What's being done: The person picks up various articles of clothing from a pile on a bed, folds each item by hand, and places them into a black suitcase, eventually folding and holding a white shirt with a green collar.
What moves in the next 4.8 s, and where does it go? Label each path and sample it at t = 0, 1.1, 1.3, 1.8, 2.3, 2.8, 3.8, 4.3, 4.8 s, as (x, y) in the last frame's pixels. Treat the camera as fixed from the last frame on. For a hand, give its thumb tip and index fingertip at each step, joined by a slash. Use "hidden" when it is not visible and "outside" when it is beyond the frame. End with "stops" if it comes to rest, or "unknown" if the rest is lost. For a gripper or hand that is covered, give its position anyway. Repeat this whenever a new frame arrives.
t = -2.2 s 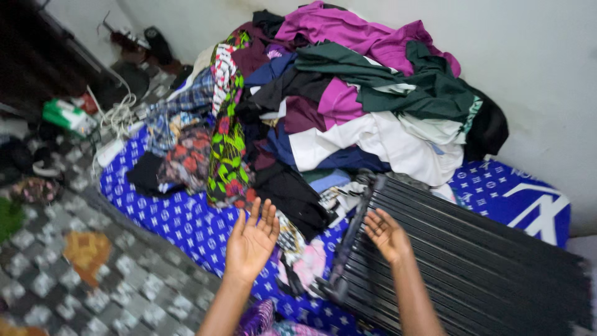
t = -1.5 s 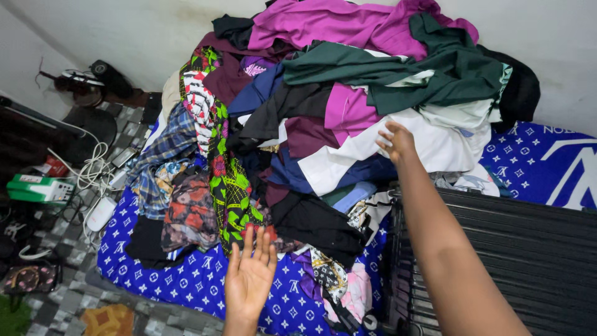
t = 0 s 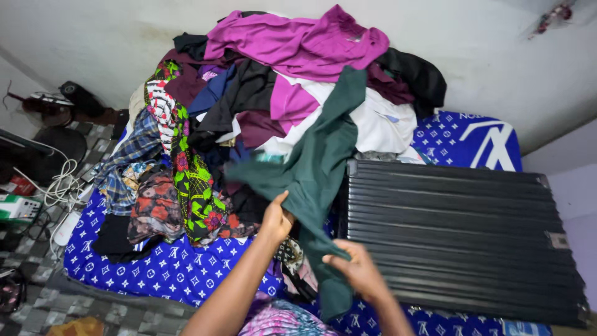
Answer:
dark green shirt with palm print: (315, 173) (473, 242) (481, 245) (468, 254) (469, 265) (457, 214) (456, 238) (445, 249) (442, 249)
left hand: (285, 192)/(294, 189) (291, 219)/(306, 210) (293, 220)/(317, 214) (293, 207)/(306, 209) (275, 209)/(294, 211) (324, 161)/(342, 157) (337, 255)/(343, 251) (313, 279)/(320, 277) (313, 280)/(319, 277)
right hand: (326, 261)/(323, 257) outside outside outside outside outside outside outside (559, 323)/(561, 319)

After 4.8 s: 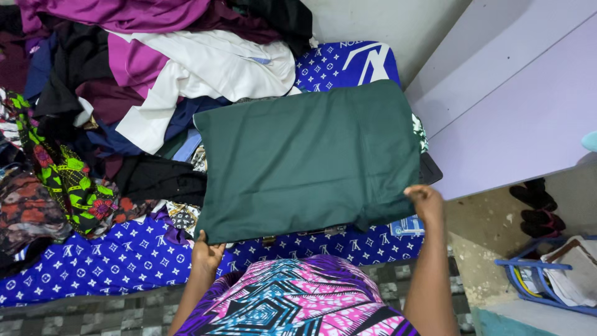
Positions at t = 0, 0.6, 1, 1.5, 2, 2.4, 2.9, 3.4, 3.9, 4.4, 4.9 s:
dark green shirt with palm print: (310, 163) (309, 159) (311, 159) (309, 151) (305, 165) (300, 154) (299, 145) stops
left hand: (201, 229)/(211, 224) (204, 235)/(211, 232) (211, 230)/(218, 230) (207, 231)/(213, 231) (219, 257)/(226, 258) (199, 237)/(207, 234) (206, 210)/(209, 209) (199, 226)/(200, 230) (199, 229)/(200, 228) (198, 226)/(201, 226) (195, 232)/(199, 229)
right hand: (406, 193)/(410, 190) (418, 179)/(425, 185) (407, 194)/(411, 208) (393, 205)/(395, 208) (415, 219)/(422, 224) (437, 173)/(436, 169) (419, 165)/(418, 163) (408, 191)/(413, 191) (439, 156)/(439, 152) (414, 178)/(419, 184) (420, 180)/(423, 186)

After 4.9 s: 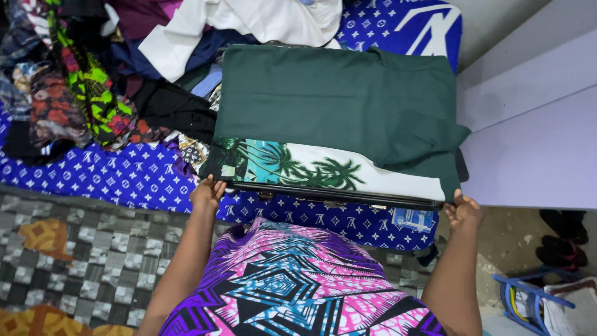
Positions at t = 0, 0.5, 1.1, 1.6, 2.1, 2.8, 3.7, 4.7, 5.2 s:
dark green shirt with palm print: (336, 119) (336, 116) (318, 115) (329, 119) (334, 121) (336, 125) (331, 118) (325, 112) (337, 120)
left hand: (208, 177)/(213, 176) (208, 164)/(210, 168) (180, 152)/(179, 160) (240, 143)/(234, 134) (349, 173)/(353, 151) (356, 154)/(347, 152) (289, 146)/(284, 139) (273, 171)/(252, 143) (316, 145)/(311, 128)
right hand: (456, 186)/(458, 193) (447, 178)/(449, 180) (430, 181)/(437, 183) (417, 183)/(423, 183) (422, 205)/(427, 190) (428, 201)/(430, 202) (427, 192)/(431, 196) (371, 176)/(380, 164) (406, 185)/(416, 177)

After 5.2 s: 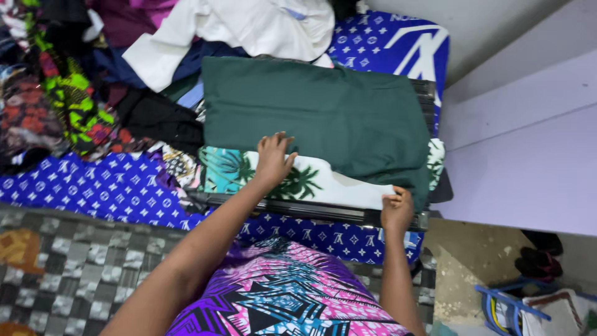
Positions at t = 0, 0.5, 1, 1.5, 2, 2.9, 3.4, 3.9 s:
dark green shirt with palm print: (317, 131) (317, 139) (320, 139) (328, 137) (322, 138) (317, 134) stops
left hand: (294, 155)/(290, 138) (387, 154)/(393, 138) (398, 164)/(404, 145) (341, 184)/(346, 177) (296, 216)/(304, 218) (282, 206)/(295, 199) (290, 198)/(286, 190) (287, 189)/(272, 182)
right hand: (384, 197)/(394, 189) (391, 203)/(396, 196) (392, 203)/(396, 197) (399, 207)/(399, 199) (410, 205)/(413, 203) (336, 144)/(332, 143) (330, 172)/(332, 165) (331, 164)/(330, 155)

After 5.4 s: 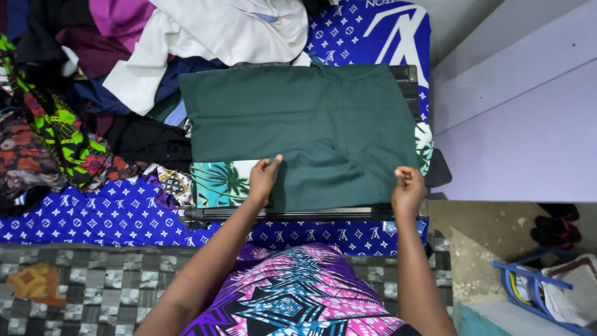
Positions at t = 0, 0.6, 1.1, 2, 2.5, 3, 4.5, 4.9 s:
left hand: (279, 158)/(277, 165) (285, 158)/(275, 153) (283, 162)/(268, 156) (285, 164)/(273, 150) (337, 155)/(336, 146) (338, 146)/(333, 130) (326, 175)/(324, 149) (320, 192)/(308, 160)
right hand: (394, 169)/(399, 169) (396, 189)/(399, 189) (329, 146)/(338, 151) (359, 176)/(372, 168) (393, 187)/(399, 186) (397, 188)/(401, 185) (375, 181)/(378, 169) (340, 177)/(348, 154)

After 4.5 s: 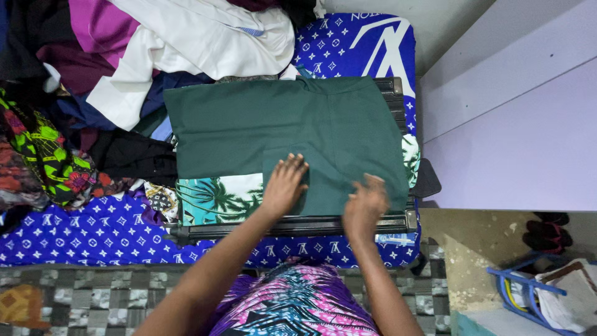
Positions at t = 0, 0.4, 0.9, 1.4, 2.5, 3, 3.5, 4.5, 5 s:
dark green shirt with palm print: (289, 149) (292, 153) (290, 154) (295, 157) (280, 155) (293, 155) (293, 173) (301, 172) (296, 179)
left hand: (306, 188)/(303, 162) (299, 206)/(287, 174) (279, 220)/(261, 187) (290, 225)/(271, 192) (233, 99)/(236, 77) (217, 125)/(217, 114) (220, 177)/(220, 170) (159, 166)/(152, 174) (153, 172)/(161, 173)
right hand: (355, 194)/(358, 182) (320, 191)/(327, 167) (348, 182)/(365, 162) (362, 185)/(377, 164) (356, 79)/(358, 80) (386, 137)/(388, 134) (374, 173)/(380, 154) (373, 166)/(378, 163) (373, 170)/(381, 164)

